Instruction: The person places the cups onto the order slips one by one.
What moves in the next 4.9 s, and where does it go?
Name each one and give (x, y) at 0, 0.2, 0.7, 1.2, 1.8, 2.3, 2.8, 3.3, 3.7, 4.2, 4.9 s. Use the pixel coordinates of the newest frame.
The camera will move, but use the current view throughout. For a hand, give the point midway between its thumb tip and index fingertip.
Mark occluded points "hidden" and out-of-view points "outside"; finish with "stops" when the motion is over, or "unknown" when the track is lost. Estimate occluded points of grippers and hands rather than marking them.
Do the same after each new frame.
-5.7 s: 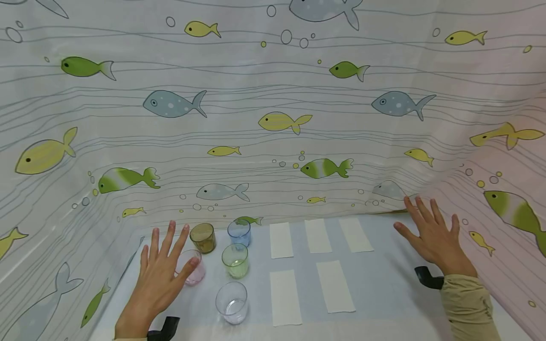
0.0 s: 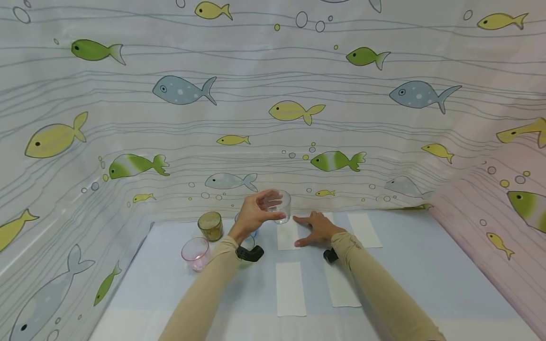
clear plastic cup: (278, 206) (282, 206) (286, 212) (288, 220) stops
green plastic cup: (247, 249) (247, 249) (247, 249) (247, 249) (247, 249) (247, 249) (247, 249) (247, 249) (247, 249) (247, 249) (227, 258)
left hand: (277, 204) (281, 204) (286, 210) (284, 219) (285, 222) (285, 223) (284, 217) (270, 211) (252, 229) (243, 240) (239, 243)

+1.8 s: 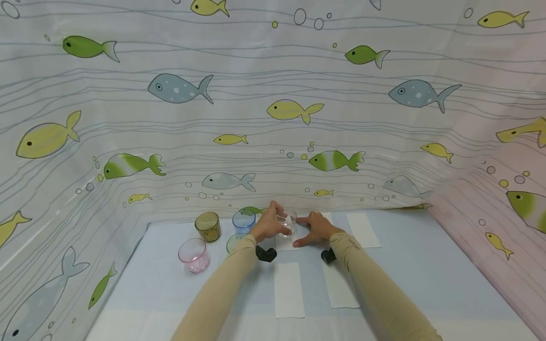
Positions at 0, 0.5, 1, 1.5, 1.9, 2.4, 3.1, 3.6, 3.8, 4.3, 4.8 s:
green plastic cup: (233, 243) (233, 243) (233, 243) (233, 243) (233, 243) (233, 243) (223, 263) stops
left hand: (283, 222) (283, 223) (282, 217) (268, 212) (250, 230) (241, 240) (237, 243) (238, 247) stops
right hand: (290, 233) (290, 234) (291, 234) (290, 235) (290, 235) (290, 233) (294, 228) (305, 227) (317, 222) (328, 228) (326, 232)

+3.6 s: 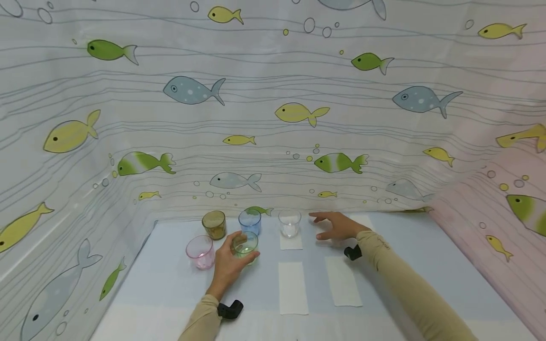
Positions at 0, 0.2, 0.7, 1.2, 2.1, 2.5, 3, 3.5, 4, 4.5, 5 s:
green plastic cup: (245, 247) (245, 247) (245, 246) (245, 246) (246, 247) (247, 248) (254, 243) (269, 224) (295, 205) (316, 197) (326, 206)
left hand: (244, 244) (245, 245) (245, 245) (246, 246) (245, 247) (246, 248) (254, 245) (268, 226) (295, 208) (314, 197) (325, 206)
right hand: (309, 227) (321, 223) (331, 229) stops

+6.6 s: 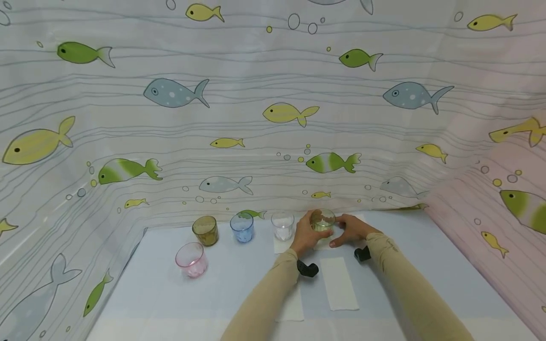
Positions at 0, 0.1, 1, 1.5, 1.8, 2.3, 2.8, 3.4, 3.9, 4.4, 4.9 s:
left hand: (323, 221) (323, 222) (317, 216) (308, 208) (271, 216) (217, 232) (185, 243) (188, 250) (189, 253) stops
right hand: (327, 235) (327, 235) (325, 234) (328, 235) (325, 234) (324, 235) (324, 234) (327, 232) (341, 230) (364, 231) (362, 235)

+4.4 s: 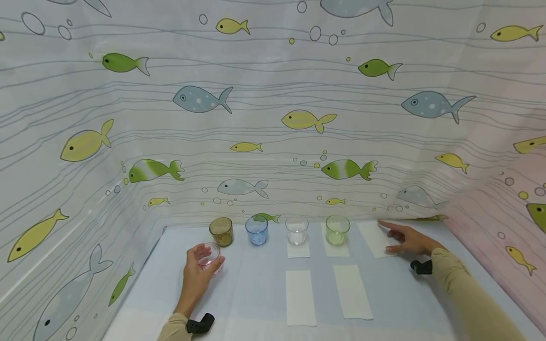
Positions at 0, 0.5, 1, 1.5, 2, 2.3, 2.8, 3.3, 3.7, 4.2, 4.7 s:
pink plastic cup: (209, 258) (209, 257) (209, 258) (209, 258) (210, 258) (210, 257) (209, 258) (207, 256) (213, 247) (240, 230) (276, 212)
left hand: (207, 253) (207, 254) (208, 253) (208, 253) (207, 254) (208, 254) (209, 255) (207, 251) (213, 245) (243, 230) (277, 214)

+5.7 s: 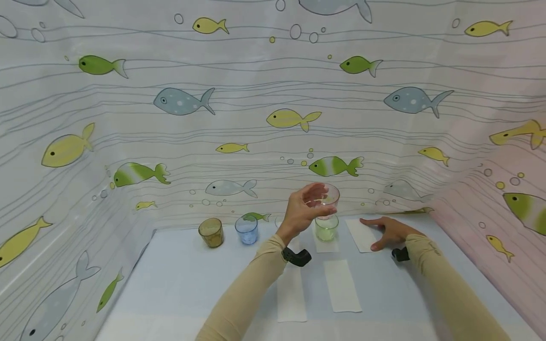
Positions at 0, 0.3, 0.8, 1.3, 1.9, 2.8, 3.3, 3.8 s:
pink plastic cup: (324, 199) (337, 203) (361, 214) (370, 222) (367, 228) stops
left hand: (326, 198) (337, 202) (361, 212) (372, 219) (365, 223) (363, 220) (362, 212) (310, 216)

